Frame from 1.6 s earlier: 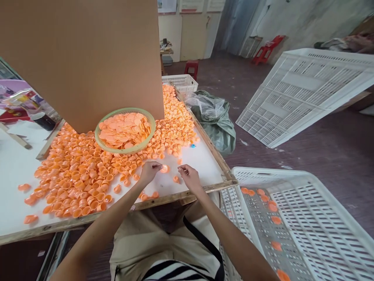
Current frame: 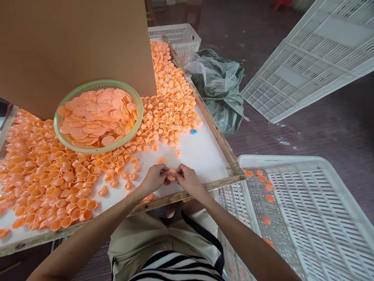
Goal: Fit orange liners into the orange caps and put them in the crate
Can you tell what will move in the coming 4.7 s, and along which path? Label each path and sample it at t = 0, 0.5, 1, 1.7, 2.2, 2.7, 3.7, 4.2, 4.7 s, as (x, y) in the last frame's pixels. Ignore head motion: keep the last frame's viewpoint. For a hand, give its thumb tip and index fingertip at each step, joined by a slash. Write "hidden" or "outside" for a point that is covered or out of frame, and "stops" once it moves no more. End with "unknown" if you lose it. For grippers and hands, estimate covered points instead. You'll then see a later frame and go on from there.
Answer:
orange disc liner: (171, 173) (172, 172) (170, 167) (216, 185) (255, 200) stops
orange disc liner: hidden hidden hidden hidden (167, 173) (170, 167) (170, 166) (261, 177) (286, 248)
left hand: (171, 172)/(170, 174) (174, 177)/(168, 173) (175, 174)/(170, 174) (163, 171)/(163, 168) (166, 171)/(166, 172) (168, 167)/(169, 168) (170, 165)/(168, 165) (122, 135)/(122, 137) (118, 129)/(116, 132)
right hand: (173, 173)/(176, 176) (170, 176)/(177, 176) (178, 173)/(180, 176) (222, 169)/(219, 164) (177, 171)/(173, 165) (173, 166)/(172, 166) (164, 165)/(171, 165) (264, 179)/(266, 179) (227, 176)/(224, 172)

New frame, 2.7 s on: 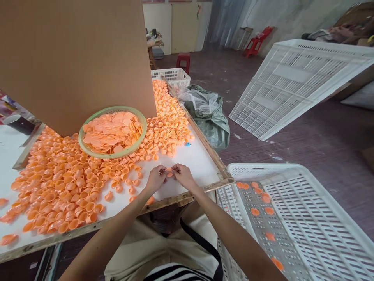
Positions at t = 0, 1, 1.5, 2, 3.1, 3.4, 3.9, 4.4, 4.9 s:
orange disc liner: (169, 173) (169, 173) (246, 178) (280, 248) (280, 248) (280, 248) (280, 248) hidden hidden
orange disc liner: hidden hidden hidden (130, 141) (164, 186) (163, 185) (163, 182) (163, 183) (213, 173)
left hand: (168, 172)/(168, 173) (169, 171)/(168, 171) (133, 143)/(132, 145) (130, 139)/(129, 141) (161, 189)/(164, 186) (165, 186)/(162, 186) (165, 183)/(161, 184) (164, 186)/(161, 183) (143, 170)/(140, 168)
right hand: (172, 171)/(171, 171) (164, 170)/(170, 171) (246, 178)/(249, 180) (215, 176)/(214, 175) (165, 185)/(167, 185) (162, 184)/(167, 185) (161, 181)/(168, 183) (160, 185)/(168, 186) (214, 175)/(215, 181)

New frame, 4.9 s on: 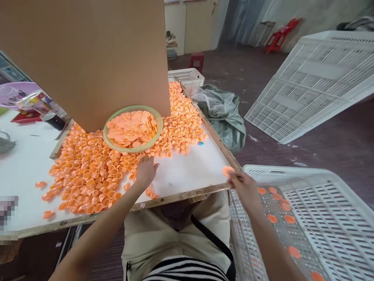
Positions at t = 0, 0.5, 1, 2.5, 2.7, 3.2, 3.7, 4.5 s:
orange disc liner: (228, 171) (261, 194) hidden hidden hidden hidden hidden hidden
orange disc liner: hidden hidden hidden hidden (144, 137) (190, 171) (188, 173) (187, 170)
left hand: (158, 165)/(156, 163) (171, 168)/(170, 169) (169, 172)/(172, 171) (146, 142)/(144, 140) (143, 140)/(141, 137) (186, 170)/(192, 171) (183, 172)/(185, 177) (185, 169)/(185, 169)
right hand: (229, 173)/(230, 179) (262, 193)/(260, 196) (177, 177)/(175, 173) (188, 172)/(186, 171) (188, 172)/(186, 171) (193, 167)/(190, 170) (187, 170)/(189, 172) (189, 167)/(190, 169)

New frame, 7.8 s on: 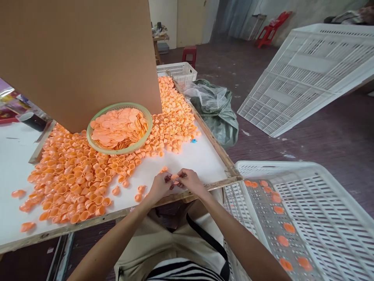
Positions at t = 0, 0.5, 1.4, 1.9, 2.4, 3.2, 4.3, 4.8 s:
orange disc liner: (175, 179) (175, 177) (176, 175) (176, 176) (176, 174) (177, 174) (177, 177) (264, 171)
left hand: (174, 180)/(175, 181) (176, 177)/(175, 180) (177, 175)/(177, 178) (177, 174)/(176, 177) (176, 174)/(175, 177) (175, 178)/(175, 175) (176, 176)/(175, 174) (134, 141)/(133, 138)
right hand: (175, 178)/(178, 179) (174, 177)/(178, 178) (175, 173)/(178, 177) (178, 174)/(177, 175) (179, 174)/(180, 176) (177, 176)/(181, 179) (175, 180)/(180, 183) (261, 173)/(257, 178)

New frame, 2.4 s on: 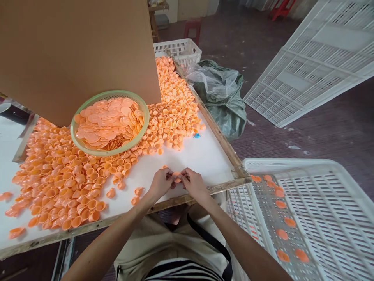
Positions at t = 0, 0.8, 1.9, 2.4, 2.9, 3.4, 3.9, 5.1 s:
orange disc liner: (176, 176) (178, 175) (178, 179) (279, 174) hidden hidden hidden hidden
left hand: (177, 176)/(175, 179) (175, 179)/(175, 176) (177, 178)/(176, 176) (125, 142)/(125, 136) (100, 129)/(106, 131) (173, 192)/(179, 188) (164, 179)/(162, 169) (173, 189)/(170, 185)
right hand: (180, 176)/(181, 178) (177, 177)/(183, 182) (175, 183)/(181, 187) (276, 177)/(269, 181) (278, 184)/(272, 182) (181, 188)/(178, 184) (182, 184)/(184, 185) (174, 190)/(178, 188)

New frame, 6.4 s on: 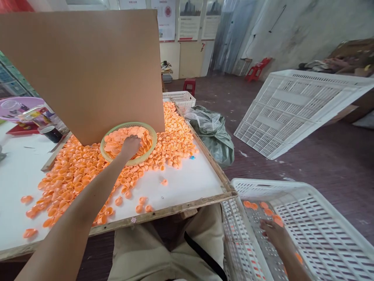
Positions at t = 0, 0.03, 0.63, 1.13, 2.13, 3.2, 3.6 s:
orange disc liner: hidden hidden (171, 183) (167, 181) (167, 179) (214, 182) hidden
left hand: (140, 143)/(141, 143) (140, 142)/(140, 143) (168, 182)/(168, 182) (163, 182)/(165, 184) (171, 178)/(165, 179) (151, 191)/(150, 183) (139, 204)/(136, 186)

